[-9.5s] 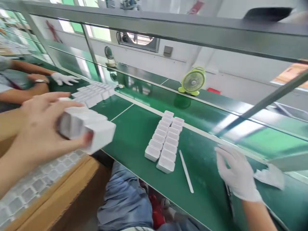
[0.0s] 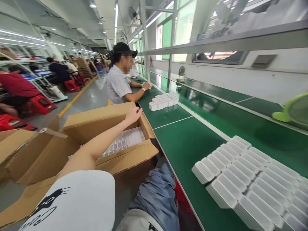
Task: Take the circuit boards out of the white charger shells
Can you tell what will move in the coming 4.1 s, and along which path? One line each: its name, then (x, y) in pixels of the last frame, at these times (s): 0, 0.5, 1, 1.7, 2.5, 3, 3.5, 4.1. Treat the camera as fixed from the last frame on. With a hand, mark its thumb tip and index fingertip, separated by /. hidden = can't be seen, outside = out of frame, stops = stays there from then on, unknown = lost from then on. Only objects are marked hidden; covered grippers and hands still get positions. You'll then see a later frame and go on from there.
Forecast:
white charger shell: hidden hidden (141, 117) (170, 147) (232, 210) stops
white charger shell: hidden hidden (148, 122) outside outside outside outside outside

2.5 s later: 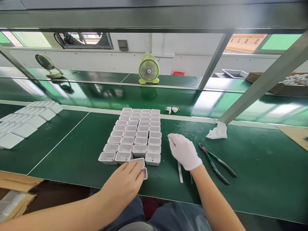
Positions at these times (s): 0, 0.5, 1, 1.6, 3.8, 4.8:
white charger shell: (144, 173) (156, 199) (180, 187) (174, 177) (155, 195) (156, 193)
circuit board with white plug cap: (172, 110) (162, 109) (192, 126) (185, 138) (167, 194) (160, 205)
left hand: (136, 180)/(142, 172) (149, 199)/(147, 202) (178, 203)/(177, 185) (174, 188)/(176, 179) (162, 166)/(176, 194) (163, 163)/(175, 193)
right hand: (172, 139)/(169, 139) (158, 113)/(159, 111) (181, 111)/(185, 116) (190, 139)/(188, 132) (163, 225)/(177, 183) unknown

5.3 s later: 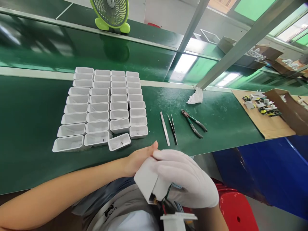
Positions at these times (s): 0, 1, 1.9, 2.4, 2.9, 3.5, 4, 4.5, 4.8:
white charger shell: (149, 180) (158, 156) (160, 155) (166, 154) (171, 154) (161, 180) (158, 174) (160, 176) (161, 178)
circuit board with white plug cap: (169, 207) (152, 160) (163, 158) (174, 159) (185, 159) (159, 159) (155, 171) (150, 187) (152, 185)
right hand: (162, 187)/(156, 166) (158, 158)/(160, 146) (170, 162)/(162, 161) unknown

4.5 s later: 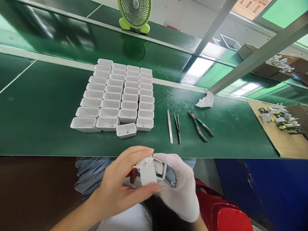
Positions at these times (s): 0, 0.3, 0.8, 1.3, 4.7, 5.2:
white charger shell: (160, 164) (160, 166) (157, 165) (157, 168) (142, 57) (142, 57)
circuit board with white plug cap: (149, 170) (151, 170) (145, 180) (144, 180) (142, 46) (142, 46)
white charger shell: (145, 124) (145, 124) (145, 124) (145, 124) (153, 127) (154, 129)
left hand: (156, 188)/(153, 153) (156, 190)/(149, 159) (157, 214)/(141, 167) (156, 210)/(140, 164) (158, 142)/(167, 142) (164, 150)/(166, 150)

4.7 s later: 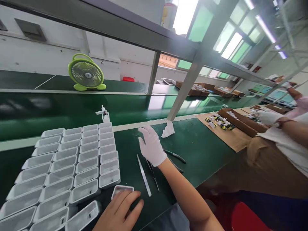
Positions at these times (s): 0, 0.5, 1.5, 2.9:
white charger shell: (123, 192) (123, 197) (114, 199) (111, 198)
left hand: (131, 215)/(144, 205) (140, 225)/(143, 222) outside outside
right hand: (141, 138)/(137, 130) (131, 161)/(130, 164) (126, 197)/(121, 201) (110, 206)/(125, 201)

